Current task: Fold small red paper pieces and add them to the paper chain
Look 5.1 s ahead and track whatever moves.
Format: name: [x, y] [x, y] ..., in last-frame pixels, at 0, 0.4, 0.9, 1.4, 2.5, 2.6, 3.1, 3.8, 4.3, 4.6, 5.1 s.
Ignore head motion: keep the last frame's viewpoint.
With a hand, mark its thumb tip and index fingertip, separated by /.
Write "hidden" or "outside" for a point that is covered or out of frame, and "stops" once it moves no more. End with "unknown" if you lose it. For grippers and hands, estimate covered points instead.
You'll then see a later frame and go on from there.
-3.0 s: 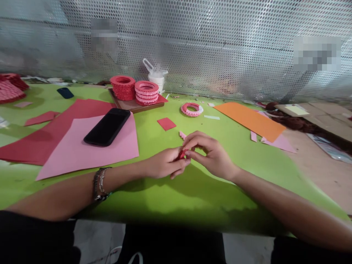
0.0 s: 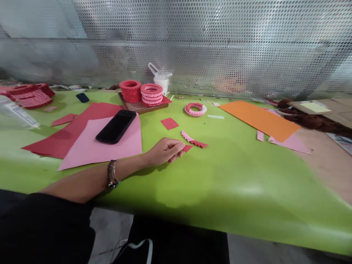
small folded red paper piece: [187, 148] [187, 149] [187, 148] [205, 134] [214, 138] [214, 140] [217, 146] [216, 147] [216, 148] [213, 147] [210, 148]
pink and red paper chain: [193, 142] [193, 142] [193, 142] [193, 142] [193, 147] [194, 145] [207, 148] stops
left hand: [184, 146]/[178, 159] [184, 146]/[178, 159] [184, 145]/[179, 158] [201, 129]/[199, 144] [200, 150]/[202, 150] [201, 148]/[204, 146] [204, 149]/[213, 147] [204, 149]/[212, 148] stops

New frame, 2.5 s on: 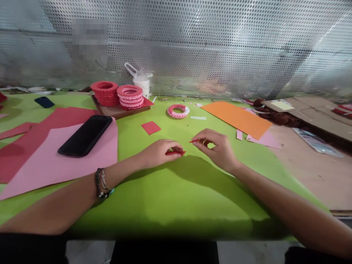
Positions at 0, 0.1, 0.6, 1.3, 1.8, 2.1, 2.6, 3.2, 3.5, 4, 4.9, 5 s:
small folded red paper piece: [195, 142] [194, 144] [196, 152] [195, 152] [195, 153] [193, 153] [190, 153] stops
pink and red paper chain: [174, 153] [174, 151] [186, 154] [185, 155] [185, 155] [186, 156] [185, 155] stops
left hand: [182, 155]/[184, 154] [182, 153]/[186, 150] [183, 155]/[193, 152] [183, 155]/[193, 153] [184, 155]/[193, 153] [184, 155]/[193, 153] [184, 156]/[191, 153] [184, 155]/[191, 151] [185, 155]/[191, 152] [184, 154]/[189, 154] stops
right hand: [194, 142]/[191, 143] [194, 144]/[191, 145] [196, 153]/[194, 155] [197, 154]/[192, 155] [196, 154]/[192, 155] [197, 155]/[192, 155] [197, 156]/[193, 155] [200, 155]/[194, 154] [201, 155]/[192, 154] [199, 155]/[192, 155] [193, 156]/[190, 156] [193, 156]/[190, 156]

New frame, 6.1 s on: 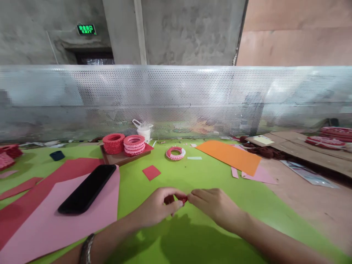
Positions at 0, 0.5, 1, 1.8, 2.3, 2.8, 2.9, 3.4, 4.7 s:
small folded red paper piece: [186, 198] [190, 195] [189, 197] [188, 200] [191, 199] [191, 204] [191, 204] [196, 195] [190, 204]
pink and red paper chain: [177, 199] [184, 199] [183, 201] [183, 203] [171, 197] [177, 215] [177, 212] [173, 203] [179, 210]
left hand: [183, 202]/[187, 201] [183, 202]/[189, 199] [183, 203]/[189, 200] [183, 205]/[190, 202] [183, 200]/[183, 203] [176, 208]/[178, 214] [177, 208]/[179, 214] [184, 209]/[184, 204] [186, 214]/[187, 223]
right hand: [194, 200]/[190, 203] [197, 198]/[192, 198] [196, 202]/[190, 202] [194, 203]/[187, 202] [194, 200]/[191, 201] [191, 207]/[189, 210] [191, 207]/[189, 211] [192, 199]/[189, 200] [196, 205]/[191, 208]

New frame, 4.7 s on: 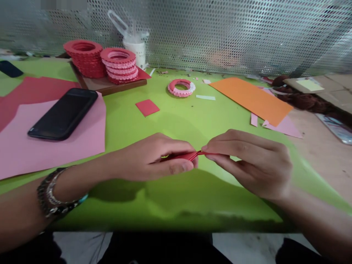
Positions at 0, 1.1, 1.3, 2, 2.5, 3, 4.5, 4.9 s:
small folded red paper piece: [202, 153] [197, 152] [195, 154] [194, 172] [190, 166] hidden hidden hidden
pink and red paper chain: [183, 157] [182, 153] [185, 155] [181, 170] [178, 164] [172, 134] stops
small red paper rectangle: [147, 107] [147, 107] [147, 107] [147, 107] [147, 107] [149, 108] [137, 108] [136, 105]
left hand: [194, 165]/[191, 170] [192, 161]/[185, 168] [191, 160]/[181, 166] [189, 182]/[178, 171] [183, 181]/[180, 164] [151, 122]/[151, 105] [135, 105]/[134, 100] [134, 100]/[132, 110]
right hand: [210, 155]/[203, 158] [209, 156]/[196, 156] [208, 158]/[197, 157] [201, 174]/[199, 170] [196, 167]/[194, 163] [199, 134]/[195, 131] [201, 135]/[197, 140] [203, 134]/[198, 138]

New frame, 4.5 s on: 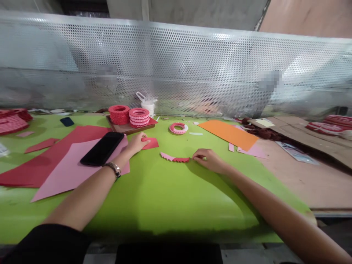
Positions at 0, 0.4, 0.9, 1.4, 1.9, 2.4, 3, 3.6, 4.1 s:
small red paper rectangle: [150, 142] [149, 141] [168, 141] [185, 158] [189, 159] [187, 158] [186, 160] [188, 159] [189, 154]
left hand: [148, 140]/[147, 138] [149, 138]/[146, 144] [166, 143]/[169, 143] [184, 158]/[184, 162] [191, 164]/[187, 171] [190, 164]/[184, 171] [188, 160]/[184, 170] [188, 160]/[185, 168] [190, 156]/[185, 163]
right hand: [194, 158]/[192, 162] [195, 157]/[193, 161] [193, 157]/[188, 139] [192, 161]/[191, 162] [191, 156]/[193, 158] [192, 155]/[190, 158] [190, 155]/[190, 163] [187, 157]/[188, 170] [187, 158]/[193, 172]

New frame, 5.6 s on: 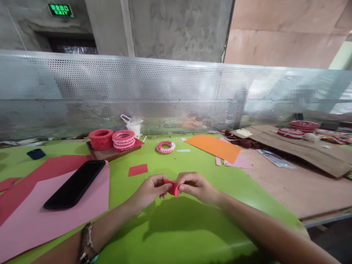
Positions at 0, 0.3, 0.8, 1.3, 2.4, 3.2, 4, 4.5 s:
left hand: [176, 183]/[170, 190] [175, 183]/[174, 196] [174, 188]/[180, 194] [173, 185]/[178, 192] [173, 185]/[171, 203] [174, 185]/[176, 192] [173, 185]/[169, 199] [173, 187]/[169, 201]
right hand: [177, 189]/[176, 194] [174, 187]/[179, 193] [176, 187]/[178, 186] [175, 181]/[180, 186] [175, 182]/[180, 185] [176, 182]/[177, 184] [173, 181]/[183, 194] [174, 181]/[180, 193]

